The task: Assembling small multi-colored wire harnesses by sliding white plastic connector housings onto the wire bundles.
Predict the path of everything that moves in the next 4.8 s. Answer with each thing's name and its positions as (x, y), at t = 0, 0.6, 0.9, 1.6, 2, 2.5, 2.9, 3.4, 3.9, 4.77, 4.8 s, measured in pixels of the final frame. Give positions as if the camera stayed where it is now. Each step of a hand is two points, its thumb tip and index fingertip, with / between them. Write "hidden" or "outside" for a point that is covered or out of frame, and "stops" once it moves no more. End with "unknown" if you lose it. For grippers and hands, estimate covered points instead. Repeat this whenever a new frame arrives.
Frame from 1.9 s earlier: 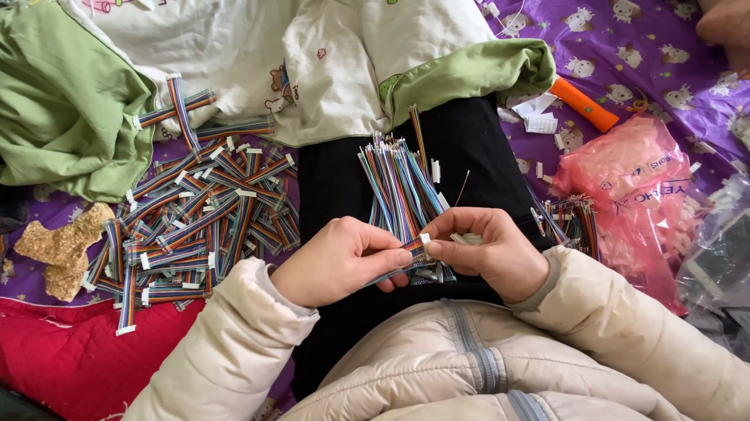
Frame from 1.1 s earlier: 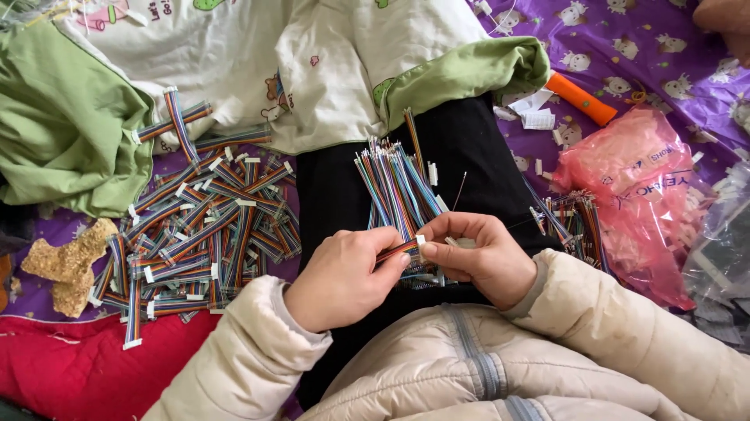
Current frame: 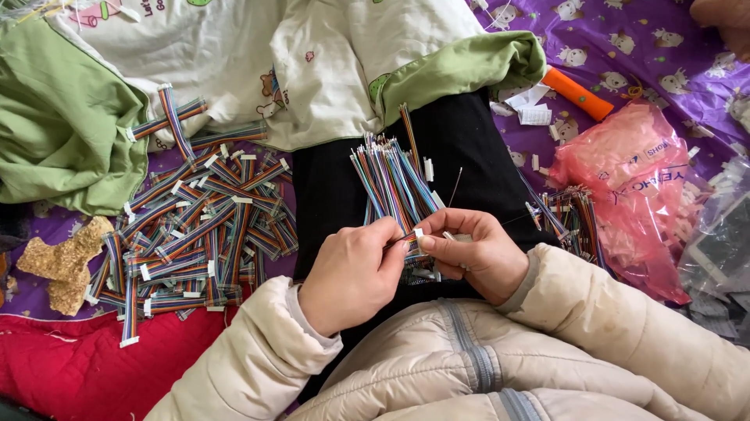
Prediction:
rainbow ribbon cable: (377, 257) (372, 264) (378, 256) (376, 260) (378, 264) (365, 247) (366, 242) (368, 235) (375, 242) (213, 198) (204, 199)
white connector housing: (420, 239) (418, 243) (421, 238) (417, 244) (421, 250) (431, 227) (432, 223) (434, 220) (431, 220) (221, 234) (205, 233)
handful of white connector housings: (455, 236) (458, 240) (457, 235) (455, 239) (458, 241) (478, 251) (481, 252) (482, 249) (480, 251) hidden hidden
left hand: (400, 247)/(395, 259) (390, 247)/(390, 256) (398, 242)/(395, 255) (402, 255)/(403, 275) (398, 259)/(389, 273) (421, 243)/(428, 231) (427, 232)/(426, 230) (418, 231)/(412, 234) (422, 234)/(418, 236) (336, 223)/(332, 210) (349, 223)/(347, 213)
right hand: (421, 244)/(422, 238) (423, 251)/(424, 243) (422, 244)/(424, 239) (422, 249)/(421, 243) (425, 253)/(423, 249) (435, 226)/(430, 226) (435, 224)/(430, 224) (437, 222)/(433, 219) (435, 223)/(430, 220) (450, 232)/(457, 235) (451, 230)/(457, 235)

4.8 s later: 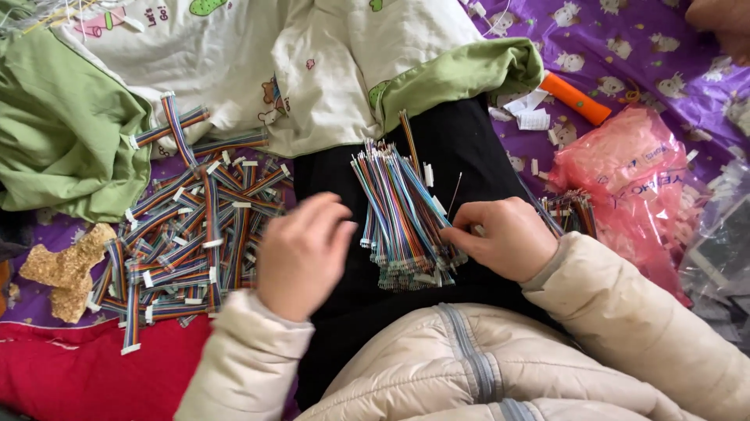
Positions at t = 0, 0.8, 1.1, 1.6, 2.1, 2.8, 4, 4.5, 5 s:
rainbow ribbon cable: hidden (413, 169) (436, 173) (402, 174) (374, 201) (400, 272) (402, 271) (402, 277) (395, 271)
handful of white connector housings: hidden hidden (497, 288) hidden hidden hidden hidden hidden (479, 230)
left hand: (349, 227)/(347, 217) (423, 229)/(421, 232) (415, 218)/(438, 214) (436, 251)/(441, 230) (352, 172)/(372, 165) (429, 234)/(436, 249) (433, 236)/(438, 234) (436, 241)/(434, 246) (423, 222)/(430, 229)
right hand: (451, 232)/(458, 237) (446, 247)/(428, 265) (444, 247)/(447, 272) (437, 246)/(429, 263) (425, 260)/(417, 268) (437, 213)/(420, 214) (439, 212)/(436, 217) (432, 207)/(420, 218) (462, 168)/(427, 178)

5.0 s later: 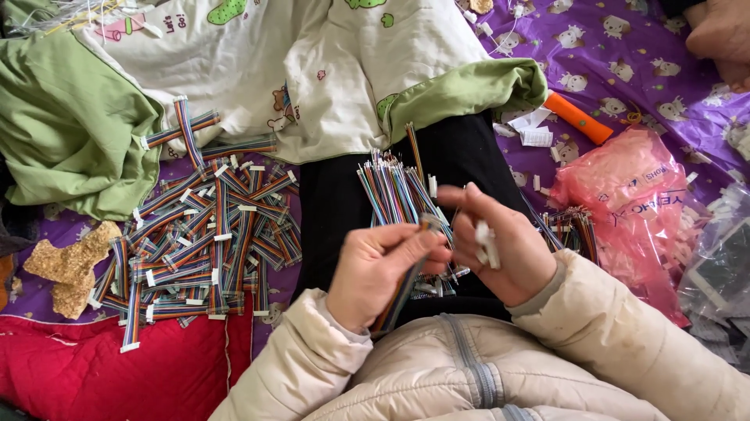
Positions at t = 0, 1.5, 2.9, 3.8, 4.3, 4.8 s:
rainbow ribbon cable: (404, 281) (395, 298) (378, 301) stops
handful of white connector housings: (486, 244) (478, 302) hidden hidden hidden hidden
left hand: (433, 234)/(440, 241) (435, 293)/(440, 299) (418, 288)/(417, 301) stops
right hand: (472, 184)/(437, 192) (442, 271)/(421, 259) (450, 277)/(438, 266) (446, 284)/(435, 272) (440, 278)/(429, 268) (440, 281)/(429, 269)

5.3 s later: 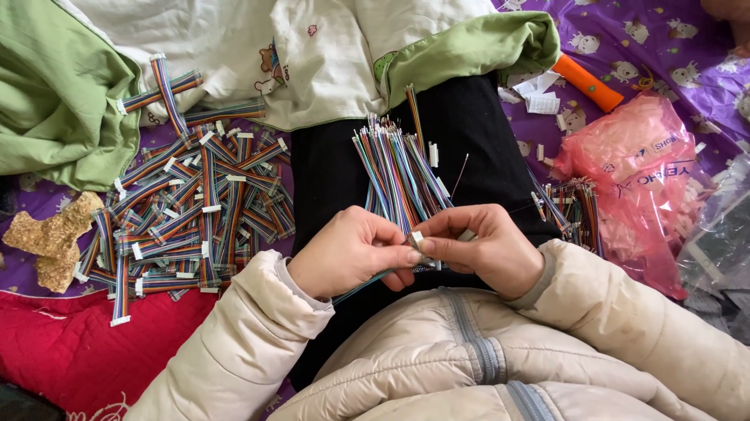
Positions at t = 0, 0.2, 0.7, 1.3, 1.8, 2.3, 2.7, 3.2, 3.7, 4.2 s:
rainbow ribbon cable: (370, 277) (372, 280) (376, 262) (379, 258) (388, 248) (392, 251) (390, 252) (372, 241) (358, 210) (250, 236)
white connector housing: (418, 241) (426, 238) (426, 238) (427, 230) (436, 228) (436, 230) (431, 237) (435, 227) (382, 199) (278, 199)
left hand: (412, 260)/(411, 270) (416, 262)/(425, 267) (401, 255)/(404, 271) (402, 233)/(408, 245) (410, 242)/(417, 254) (410, 238)/(417, 252) (412, 248)/(416, 266) (413, 240)/(404, 250) (364, 219)/(370, 219) (454, 226)/(456, 222)
right hand: (426, 249)/(422, 236) (437, 243)/(432, 233) (435, 242)/(433, 238) (432, 237)/(429, 232) (442, 236)/(440, 230) (439, 237)/(439, 232) (430, 244)/(429, 238) (440, 233)/(437, 229) (482, 193)/(474, 190) (487, 279)/(499, 272)

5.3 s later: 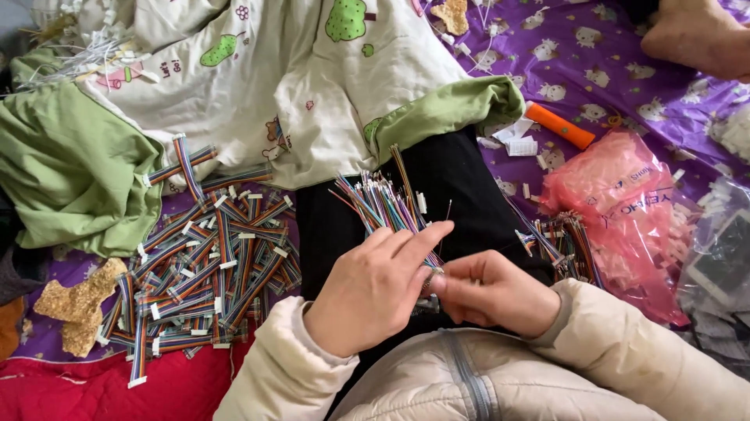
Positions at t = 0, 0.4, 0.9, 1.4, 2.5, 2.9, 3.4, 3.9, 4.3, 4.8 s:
rainbow ribbon cable: (381, 228) (406, 190) (413, 201) (392, 221) (409, 291) (410, 289) (410, 285) (414, 284) (389, 278) (387, 298)
handful of white connector housings: hidden hidden hidden hidden hidden hidden hidden hidden (458, 255) (472, 282)
left hand: (424, 274)/(446, 223) (424, 260)/(431, 241) (445, 259)/(450, 245) (401, 215)/(417, 218) (438, 263)/(443, 257) (440, 257)/(444, 256) (432, 250)/(437, 261) (442, 254)/(442, 262) (415, 258)/(419, 270) (424, 283)/(429, 286)
right hand: (440, 284)/(448, 311) (438, 268)/(445, 300) (432, 276)/(443, 299) (427, 285)/(433, 300) (451, 224)/(434, 234) (450, 225)/(439, 230) (453, 224)/(444, 232) (441, 221)/(433, 225) (451, 239)/(428, 220) (439, 272)/(416, 259)

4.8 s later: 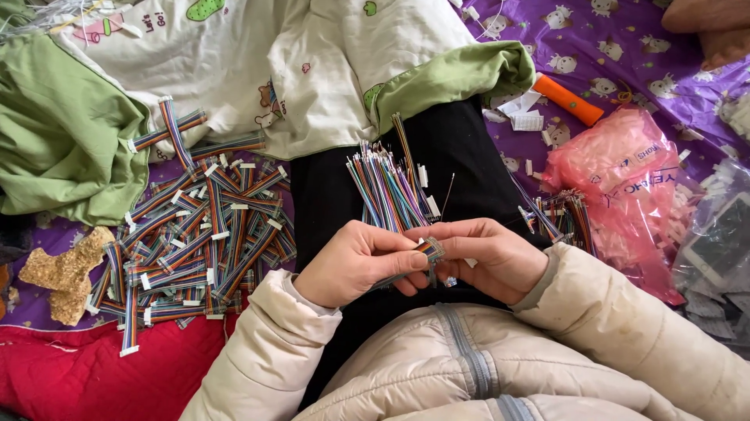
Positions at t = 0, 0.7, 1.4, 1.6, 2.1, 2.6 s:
rainbow ribbon cable: (384, 276) (381, 271) (374, 287) stops
handful of white connector housings: (471, 261) hidden hidden hidden hidden (459, 250)
left hand: (423, 261)/(428, 264) (420, 263)/(423, 265) (408, 273)/(411, 281) (409, 274)/(411, 282) (406, 280)/(408, 288) (404, 279)/(406, 289)
right hand: (438, 250)/(415, 237) (435, 253)/(424, 246) (442, 257)/(427, 248) (439, 256)/(424, 243) (438, 267)/(424, 250) (435, 267)/(423, 251)

